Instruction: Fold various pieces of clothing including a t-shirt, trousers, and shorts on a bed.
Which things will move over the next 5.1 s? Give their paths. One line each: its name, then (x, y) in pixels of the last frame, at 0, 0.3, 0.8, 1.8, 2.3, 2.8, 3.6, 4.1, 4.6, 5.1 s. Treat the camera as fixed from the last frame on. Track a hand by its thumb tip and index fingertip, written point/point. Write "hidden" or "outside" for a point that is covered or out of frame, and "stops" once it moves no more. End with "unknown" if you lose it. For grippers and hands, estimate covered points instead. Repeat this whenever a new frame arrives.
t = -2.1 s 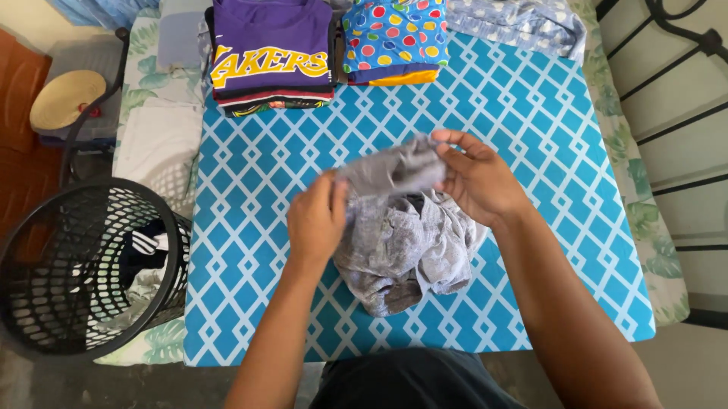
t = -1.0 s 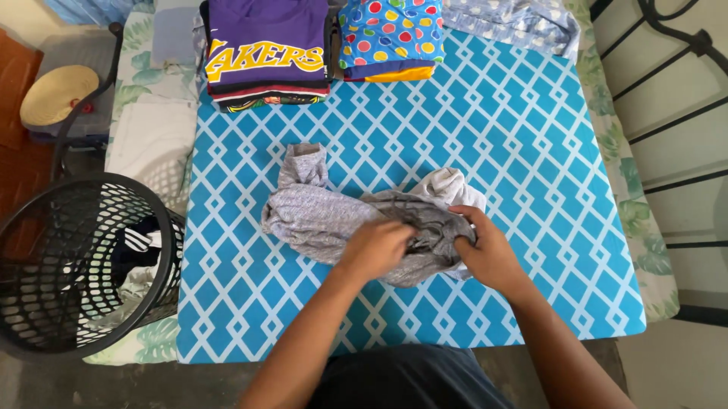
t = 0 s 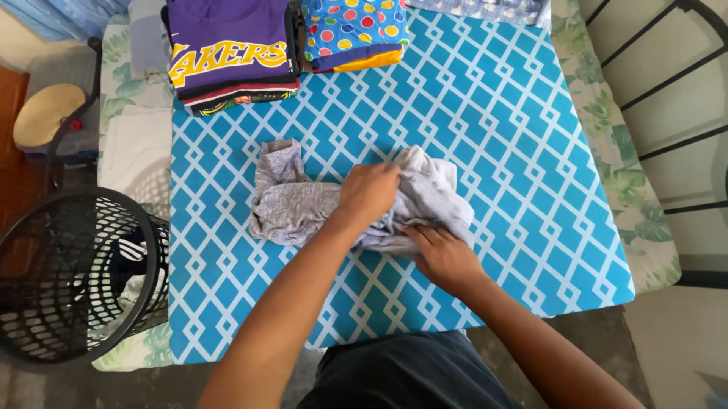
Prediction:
gray sweatpants: (381, 222) (376, 207) (383, 246) (381, 251) (357, 232) (361, 237) (349, 244) (343, 245) (355, 245) (333, 216)
left hand: (395, 182)/(393, 179) (356, 153)/(363, 160) (379, 212)/(376, 188) (373, 202)/(374, 208) (307, 180)/(321, 177) (313, 193)/(328, 190) (324, 180)/(328, 188) (316, 180)/(327, 186) (352, 210)/(361, 211) (402, 243)/(397, 232)
right hand: (416, 262)/(409, 231) (449, 254)/(442, 239) (417, 221)/(412, 201) (407, 176)/(403, 167) (399, 228)/(405, 230) (403, 192)/(399, 186) (368, 224)/(361, 213) (361, 213)/(356, 198) (376, 192)/(376, 175) (364, 205)/(355, 204)

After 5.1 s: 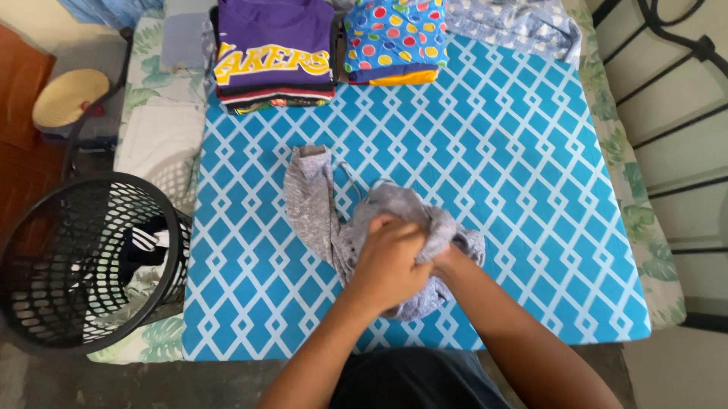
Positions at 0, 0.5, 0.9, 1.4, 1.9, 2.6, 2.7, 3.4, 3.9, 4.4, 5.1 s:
gray sweatpants: (370, 222) (405, 249) (383, 223) (386, 202) (391, 207) (368, 181) (361, 181) (352, 216) (364, 223) (347, 273) (346, 286)
left hand: (441, 253)/(436, 242) (386, 226)/(389, 230) (250, 199)/(262, 206) (316, 141)/(308, 117) (388, 292)/(387, 300) (299, 238)/(314, 230) (260, 228)/(271, 224) (176, 180)/(214, 176) (287, 259)/(275, 264) (203, 310)/(204, 303) (247, 237)/(229, 249)
right hand: (398, 214)/(388, 212) (451, 205)/(433, 195) (571, 175)/(549, 169) (600, 134)/(602, 113) (426, 265)/(430, 246) (467, 196)/(467, 173) (493, 173)/(488, 168) (583, 158)/(583, 160) (551, 221)/(562, 225) (584, 226)/(582, 221) (321, 176)/(321, 156)

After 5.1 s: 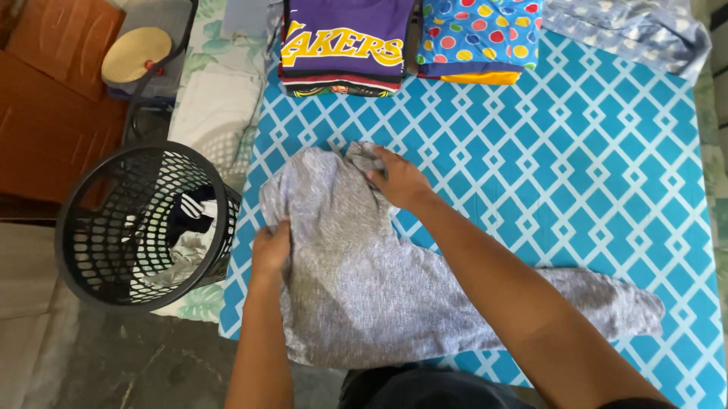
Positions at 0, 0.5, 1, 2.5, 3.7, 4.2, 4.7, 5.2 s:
gray sweatpants: (381, 284) (402, 259) (410, 253) (438, 200) (431, 207) (434, 212) (484, 214) (456, 223)
left hand: (286, 219)/(266, 228) (276, 254)/(284, 249) (289, 162)/(298, 166) (304, 119)/(294, 125) (323, 174)/(313, 159) (290, 257)/(273, 259) (246, 218)/(230, 212) (288, 268)/(268, 260)
right hand: (372, 168)/(373, 147) (601, 209)/(595, 217) (628, 183)/(620, 196) (682, 141)/(687, 137) (622, 200)/(629, 181) (639, 301)/(640, 305) outside (685, 286)/(675, 295)

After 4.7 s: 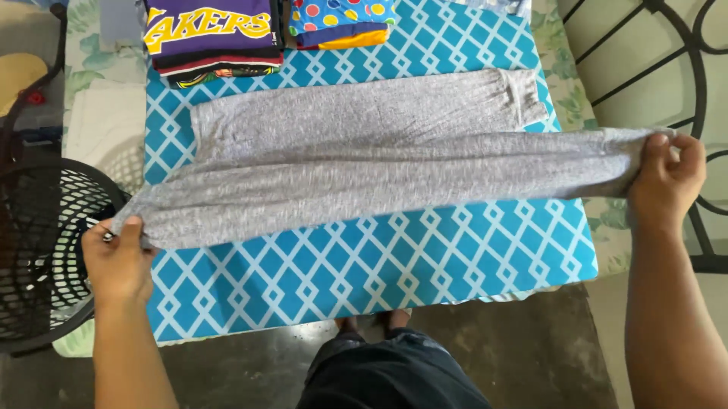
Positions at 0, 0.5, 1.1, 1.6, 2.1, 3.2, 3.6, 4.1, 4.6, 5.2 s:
gray sweatpants: (370, 165) (364, 186) (363, 176) (363, 176) (357, 180) (384, 132) (371, 137) (355, 197) (356, 206) (354, 200)
left hand: (138, 221)/(120, 219) (208, 267)/(185, 264) (433, 235)/(429, 210) (276, 275)/(277, 258) (218, 275)/(218, 261) (186, 98)/(173, 87) (232, 136)/(203, 140) (186, 184)/(159, 184) (191, 172)/(166, 173) (196, 168)/(168, 152)
right hand: (658, 141)/(656, 146) (573, 199)/(570, 209) (534, 204)/(553, 182) (560, 259)/(553, 239) (564, 197)/(558, 192) (614, 45)/(613, 56) (535, 77)/(553, 78) (540, 137)/(554, 139) (525, 128)/(532, 119) (535, 137)/(548, 126)

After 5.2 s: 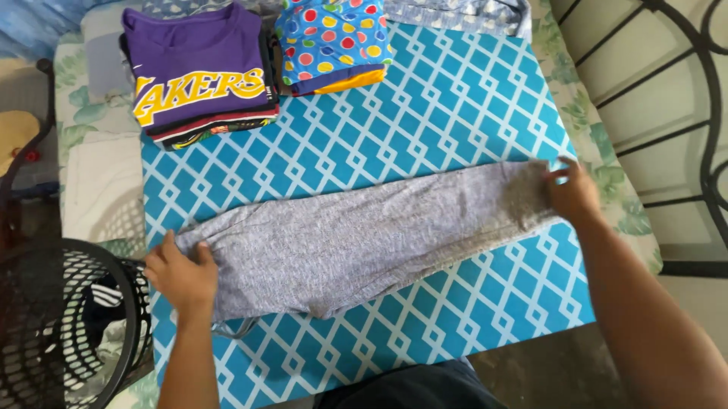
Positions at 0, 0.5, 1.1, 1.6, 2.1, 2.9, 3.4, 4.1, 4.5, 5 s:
gray sweatpants: (364, 241) (363, 236) (366, 235) (366, 235) (354, 238) (440, 224) (355, 239) (346, 240) (342, 243) (339, 244)
left hand: (206, 242)/(177, 230) (338, 302)/(337, 288) (354, 289)/(351, 280) (382, 236)/(367, 206) (461, 207)/(440, 182) (332, 228)/(313, 205) (278, 228)/(303, 214) (259, 237)/(249, 221) (297, 260)/(290, 233) (317, 232)/(304, 207)
right hand: (545, 172)/(557, 159) (547, 191)/(558, 185) (506, 201)/(503, 185) (481, 199)/(488, 172) (539, 172)/(566, 151) (625, 153)/(614, 139) (333, 264)/(337, 194) (423, 235)/(420, 226) (425, 275)/(435, 245) (436, 274)/(433, 248)

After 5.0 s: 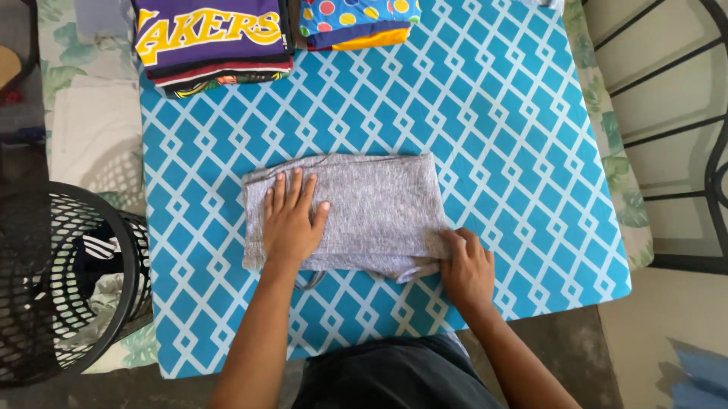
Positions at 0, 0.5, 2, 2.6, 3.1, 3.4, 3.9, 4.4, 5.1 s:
gray sweatpants: (347, 216) (353, 207) (354, 210) (409, 207) (384, 202) (384, 204) (384, 206) (376, 213) (368, 203)
left hand: (326, 201)/(313, 173) (318, 200)/(303, 171) (285, 218)/(280, 201) (409, 154)/(408, 137) (340, 191)/(319, 186) (348, 198)/(321, 175) (340, 191)/(318, 178) (348, 206)/(308, 187) (332, 196)/(318, 192)
right hand: (446, 256)/(446, 229) (391, 201)/(402, 168) (346, 211)/(343, 193) (475, 210)/(465, 209) (446, 184)/(455, 163) (423, 183)/(421, 163) (415, 177)/(424, 164) (411, 187)/(427, 158) (405, 187)/(426, 180)

